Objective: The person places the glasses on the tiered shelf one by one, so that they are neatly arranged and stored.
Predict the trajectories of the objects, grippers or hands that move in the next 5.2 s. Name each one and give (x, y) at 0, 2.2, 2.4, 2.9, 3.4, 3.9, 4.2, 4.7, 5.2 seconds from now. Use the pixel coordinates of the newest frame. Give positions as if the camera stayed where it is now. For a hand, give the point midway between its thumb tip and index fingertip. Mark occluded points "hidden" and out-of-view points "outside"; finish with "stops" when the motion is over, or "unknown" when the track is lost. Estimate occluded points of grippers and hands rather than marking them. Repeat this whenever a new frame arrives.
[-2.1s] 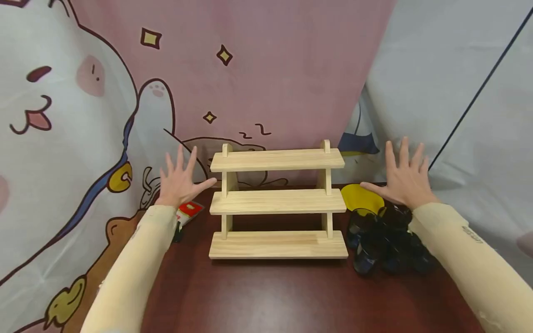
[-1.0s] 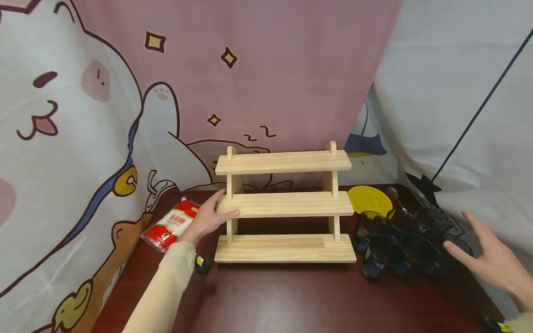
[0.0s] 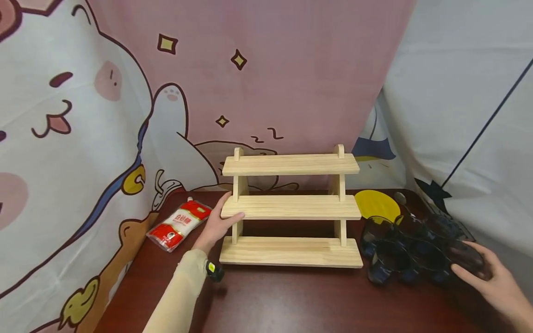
dark purple translucent glass: (460, 264) (488, 237) (467, 222) (393, 196) (341, 177) (308, 157) (303, 152) (299, 148) (285, 147)
right hand: (463, 249) (503, 221) (480, 205) (399, 182) (344, 163) (309, 144) (304, 137) (302, 135) (287, 135)

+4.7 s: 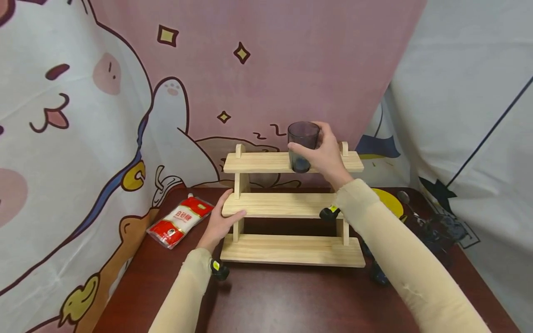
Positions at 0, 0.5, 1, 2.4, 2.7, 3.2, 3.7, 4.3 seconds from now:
dark purple translucent glass: (302, 146) (288, 144) (275, 143) stops
right hand: (306, 132) (291, 132) (278, 133) (320, 154) (346, 161) (393, 189) (435, 222) (444, 247)

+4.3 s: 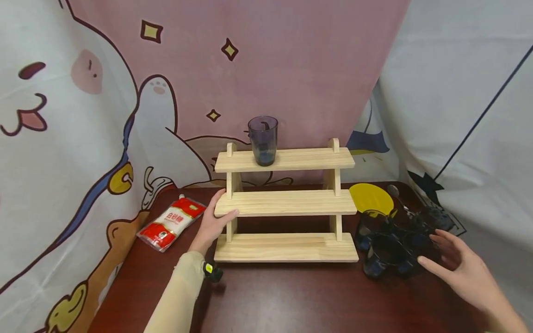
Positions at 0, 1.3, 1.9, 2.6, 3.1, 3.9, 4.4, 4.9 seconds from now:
dark purple translucent glass: (418, 255) (418, 255) (420, 258) (451, 264) (462, 243) (371, 191) (341, 164) (319, 147)
right hand: (435, 241) (423, 246) (427, 253) (466, 249) (470, 223) (379, 174) (347, 148) (326, 134)

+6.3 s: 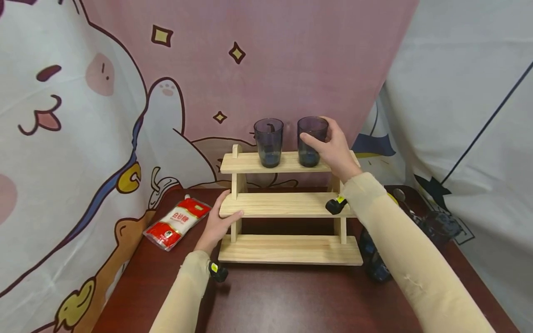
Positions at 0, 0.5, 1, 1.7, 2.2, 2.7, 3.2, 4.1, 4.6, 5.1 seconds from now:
dark gray translucent glass: (379, 269) (379, 269) (379, 269) (379, 269) (379, 269) (379, 269) (379, 269) (379, 269) (396, 267) (396, 271)
right hand: (315, 125) (315, 127) (316, 127) (346, 142) (381, 160) (402, 196) (409, 234) (398, 253) stops

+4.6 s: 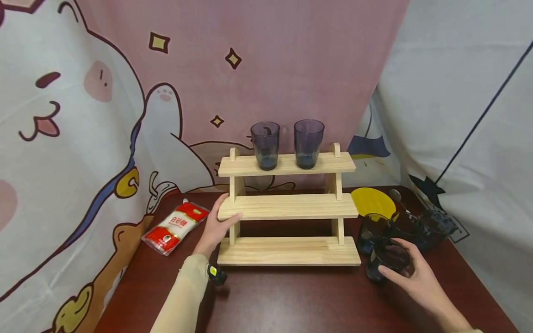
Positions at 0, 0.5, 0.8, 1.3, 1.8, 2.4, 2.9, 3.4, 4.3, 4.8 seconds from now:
dark gray translucent glass: (387, 261) (388, 264) (389, 264) (392, 269) (394, 266) (374, 252) (345, 233) (317, 210) (277, 193) (273, 191)
right hand: (392, 252) (393, 255) (393, 257) (396, 259) (399, 253) (377, 237) (347, 219) (320, 197) (279, 181) (273, 178)

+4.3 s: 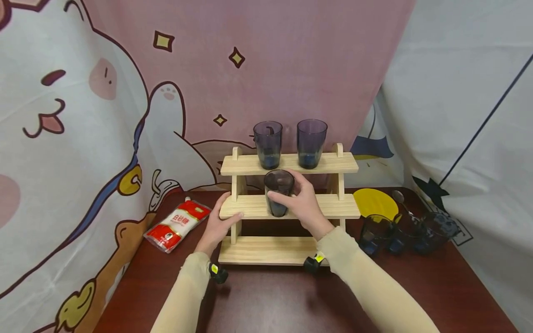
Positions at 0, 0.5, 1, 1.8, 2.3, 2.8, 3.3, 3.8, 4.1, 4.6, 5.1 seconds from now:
right hand: (281, 181) (275, 178) (274, 178) (290, 193) (323, 211) (378, 213) (437, 213) (453, 218) (450, 219) (445, 224) (445, 225)

